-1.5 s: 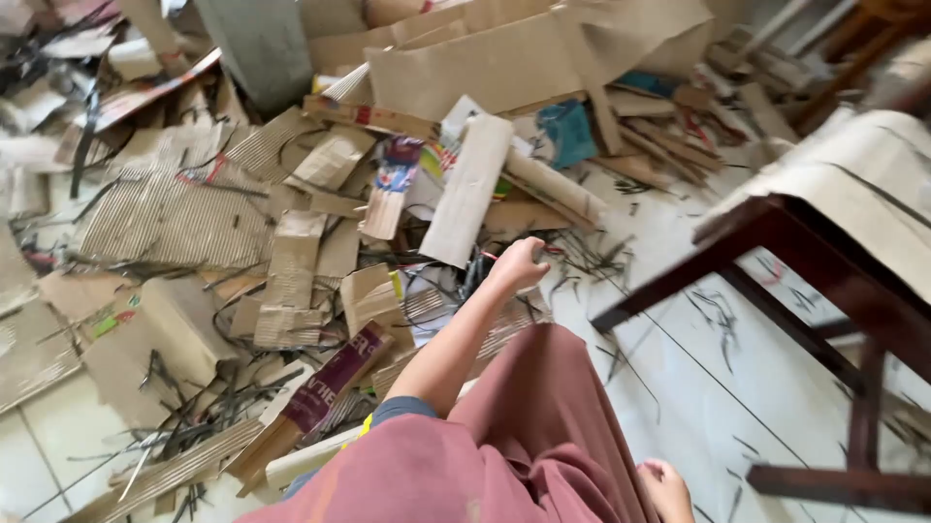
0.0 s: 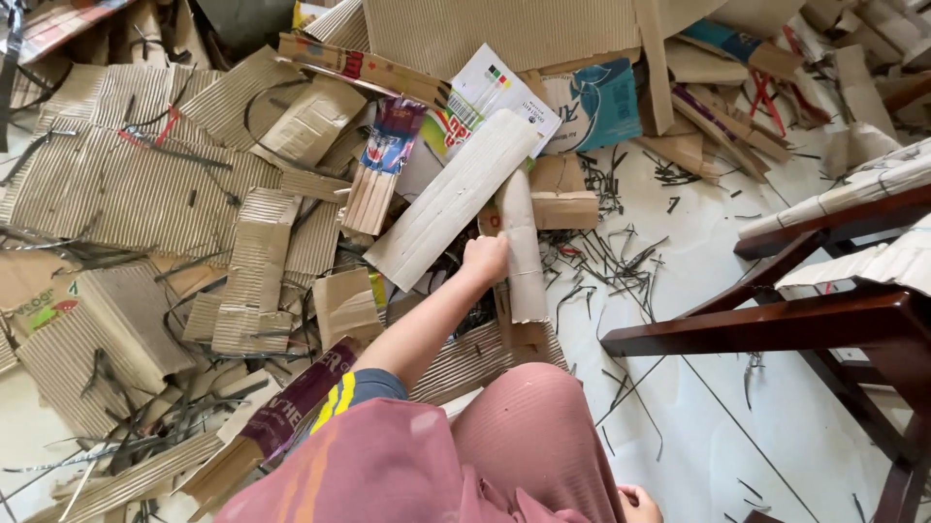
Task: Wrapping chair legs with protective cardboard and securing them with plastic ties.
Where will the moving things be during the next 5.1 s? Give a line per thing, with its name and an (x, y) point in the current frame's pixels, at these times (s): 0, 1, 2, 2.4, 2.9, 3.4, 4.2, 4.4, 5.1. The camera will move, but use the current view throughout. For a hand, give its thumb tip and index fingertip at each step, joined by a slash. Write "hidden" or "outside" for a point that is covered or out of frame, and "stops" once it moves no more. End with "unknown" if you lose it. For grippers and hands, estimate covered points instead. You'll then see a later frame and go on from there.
curled cardboard sleeve: (521, 250) (707, 233) outside outside outside (769, 502) (822, 471) (805, 471) (842, 520)
dark wooden chair: (829, 298) (829, 298) (829, 298) (924, 486) (916, 497) outside outside stops
left hand: (500, 255)/(496, 249) (626, 303)/(629, 248) (733, 358)/(721, 317) (720, 380)/(713, 348) (734, 446)/(721, 402) (722, 422)/(703, 402) (687, 431)/(696, 406) (689, 431)/(705, 395) outside/(635, 503)
right hand: (617, 492)/(616, 491) (611, 492)/(608, 488) outside outside (645, 517)/(700, 505) (641, 454)/(692, 455) (653, 446)/(702, 461) (650, 447)/(717, 471) outside

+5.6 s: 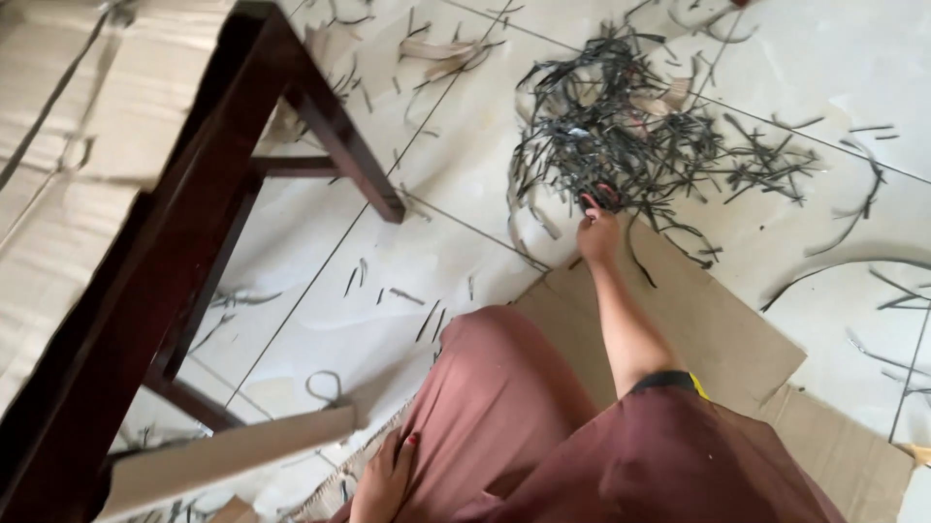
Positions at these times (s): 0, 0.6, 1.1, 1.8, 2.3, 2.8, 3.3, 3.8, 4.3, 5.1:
black and red handled scissors: (599, 192) (568, 219) (494, 245) (480, 248) (443, 264) (485, 282) (443, 291) (432, 290) (444, 337) (469, 334)
tangled bunch of black plastic ties: (575, 138) (575, 138) (575, 138) (575, 138) (575, 138) (575, 138) (575, 138) (575, 138) (575, 138) (469, 272)
black plastic tie strip: hidden hidden hidden (447, 256) (382, 287) (336, 273) (308, 282) (402, 275) (380, 326) (408, 319)
left hand: (410, 442)/(403, 432) (393, 454)/(391, 452) (380, 465)/(381, 468) (371, 420)/(353, 395) (366, 341)/(382, 328) (287, 324)/(311, 302) (262, 333)/(283, 309) (323, 396)/(312, 369) (370, 282)/(369, 256) (396, 301)/(411, 322)
right hand: (587, 219)/(588, 211) (572, 226)/(567, 233) (502, 267)/(508, 271) (450, 259)/(457, 254) (419, 275)/(440, 264) (509, 289)/(492, 306) (471, 252)/(457, 309) (465, 269)/(461, 302) (483, 320)/(486, 344) (532, 287)/(522, 352)

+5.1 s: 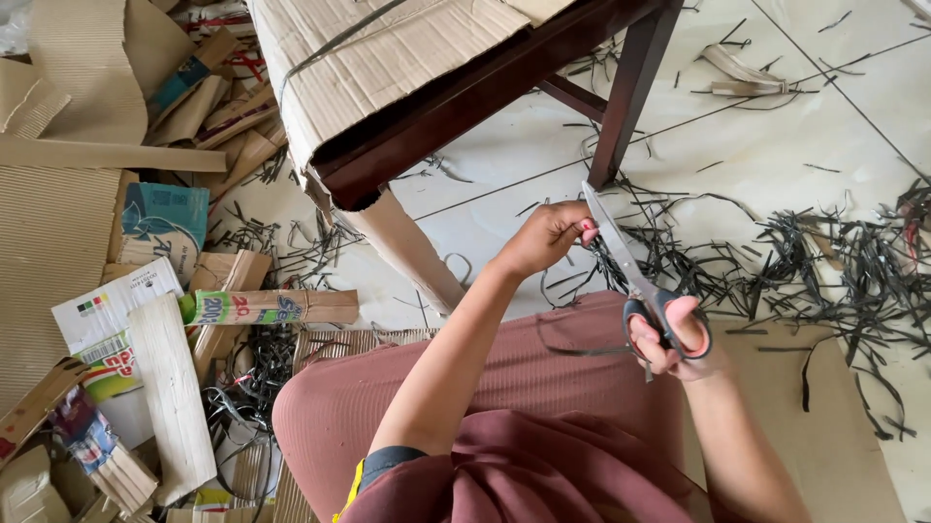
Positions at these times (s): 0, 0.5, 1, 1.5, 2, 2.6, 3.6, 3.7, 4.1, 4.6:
black and red handled scissors: (636, 280) (626, 292) (585, 252) (631, 250) (600, 270) (611, 272) (625, 282) (624, 282) (623, 282) (626, 270)
tangled bunch of black plastic ties: (640, 254) (589, 237) (583, 235) (629, 237) (606, 244) (599, 214) (591, 216) (593, 217) (597, 210) (601, 224)
black plastic tie strip: (589, 240) (549, 176) (520, 184) (495, 189) (490, 185) (502, 232) (584, 208) (583, 209) (582, 214) (567, 205)
left hand: (593, 220)/(588, 245) (524, 138)/(541, 163) (492, 129)/(513, 155) (448, 132)/(473, 149) (438, 127)/(462, 143) (499, 168)/(499, 167) (595, 212)/(606, 210) (596, 210)/(606, 209) (605, 213)/(616, 214) (587, 197)/(610, 204)
right hand: (707, 291)/(648, 340) (685, 294)/(610, 346) (625, 242)/(568, 280) (673, 251)/(601, 280) (642, 269)/(581, 306) (646, 287)/(600, 313) (676, 304)/(617, 334) (694, 312)/(615, 340) (690, 307)/(626, 345) (636, 292)/(608, 317)

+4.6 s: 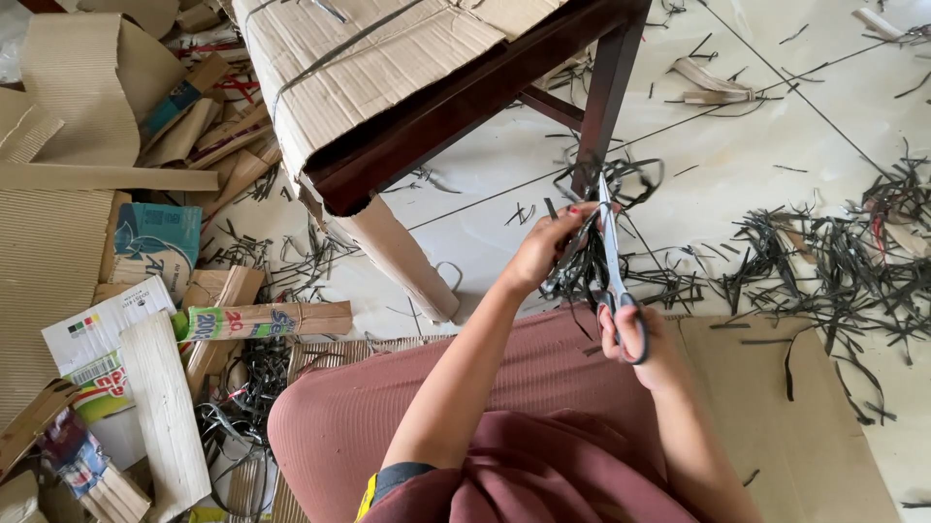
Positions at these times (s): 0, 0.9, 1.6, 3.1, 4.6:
black and red handled scissors: (615, 276) (611, 285) (627, 279) (627, 281) (666, 270)
tangled bunch of black plastic ties: (589, 232) (593, 212) (600, 214) (606, 227) (707, 249)
black plastic tie strip: (556, 215) (586, 218) (600, 235) (610, 234) (576, 207)
left hand: (575, 207)/(597, 213) (586, 216)/(591, 238) (592, 235)/(610, 224) (606, 239)/(621, 225) (565, 187)/(575, 164)
right hand: (626, 297)/(601, 324) (665, 303)/(616, 343) (679, 308)/(595, 334) (675, 306)/(600, 332) (681, 260)/(657, 299)

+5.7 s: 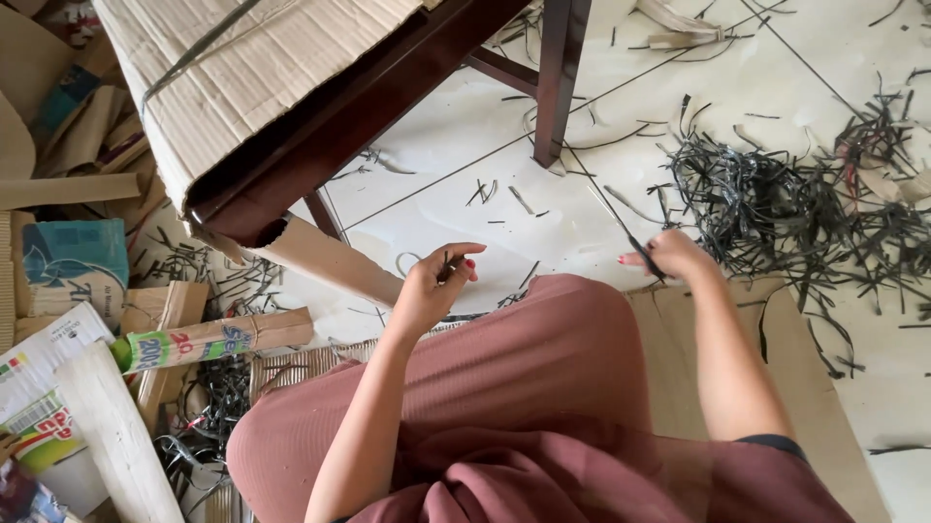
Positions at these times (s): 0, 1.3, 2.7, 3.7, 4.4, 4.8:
curled cardboard sleeve: (335, 261) (335, 261) (335, 261) (547, 222) (469, 178) (373, 210)
black and red handled scissors: (628, 237) (463, 274) stops
black plastic tie strip: (448, 267) (435, 296) (296, 323) hidden hidden hidden
black plastic tie strip: (633, 206) (604, 174) (507, 219) (404, 275) hidden hidden
left hand: (465, 266)/(482, 251) (470, 319)/(484, 307) (387, 275)/(344, 241) (406, 277)/(402, 264) (441, 282)/(412, 244) (396, 259)/(392, 248)
right hand: (622, 263)/(650, 275) (616, 187)/(614, 185) (507, 224)/(504, 233) (578, 207)/(608, 210) (497, 235)/(502, 237) (426, 273)/(440, 260)

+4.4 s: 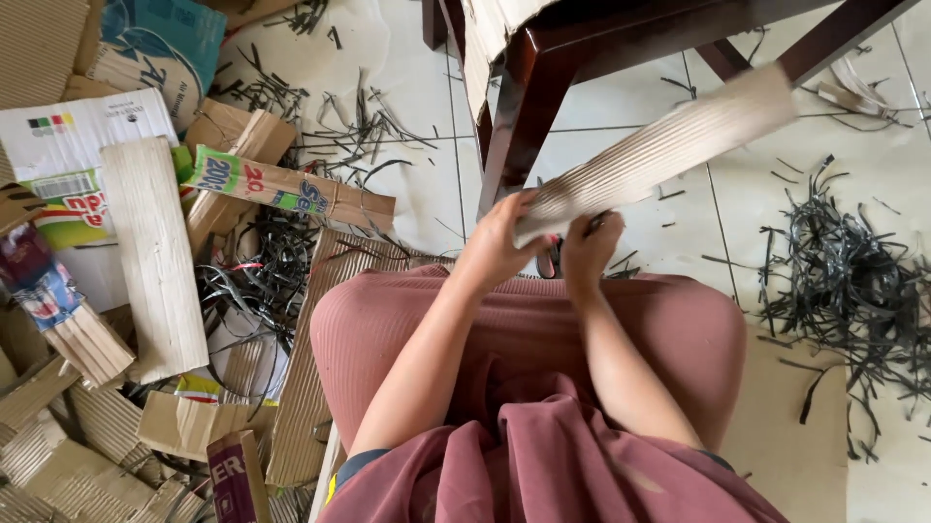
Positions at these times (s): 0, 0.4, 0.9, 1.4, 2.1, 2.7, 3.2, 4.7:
curled cardboard sleeve: (655, 153) (547, 142) (513, 151) (480, 152) stops
black plastic tie strip: hidden hidden hidden (529, 214) (534, 206) (576, 161) (569, 142) (641, 104)
left hand: (548, 243)/(534, 192) (506, 200)/(509, 186) (516, 203)/(460, 156) (533, 208)/(535, 204) (528, 209)/(535, 203) (543, 200)/(547, 188) (518, 200)/(519, 173) (432, 152)/(430, 129)
right hand: (588, 216)/(593, 220) (509, 225)/(536, 218) (517, 210)/(550, 196) (545, 229)/(535, 240) (532, 199)/(534, 196) (567, 159)/(570, 162) (581, 157)/(574, 138) (680, 149)/(681, 142)

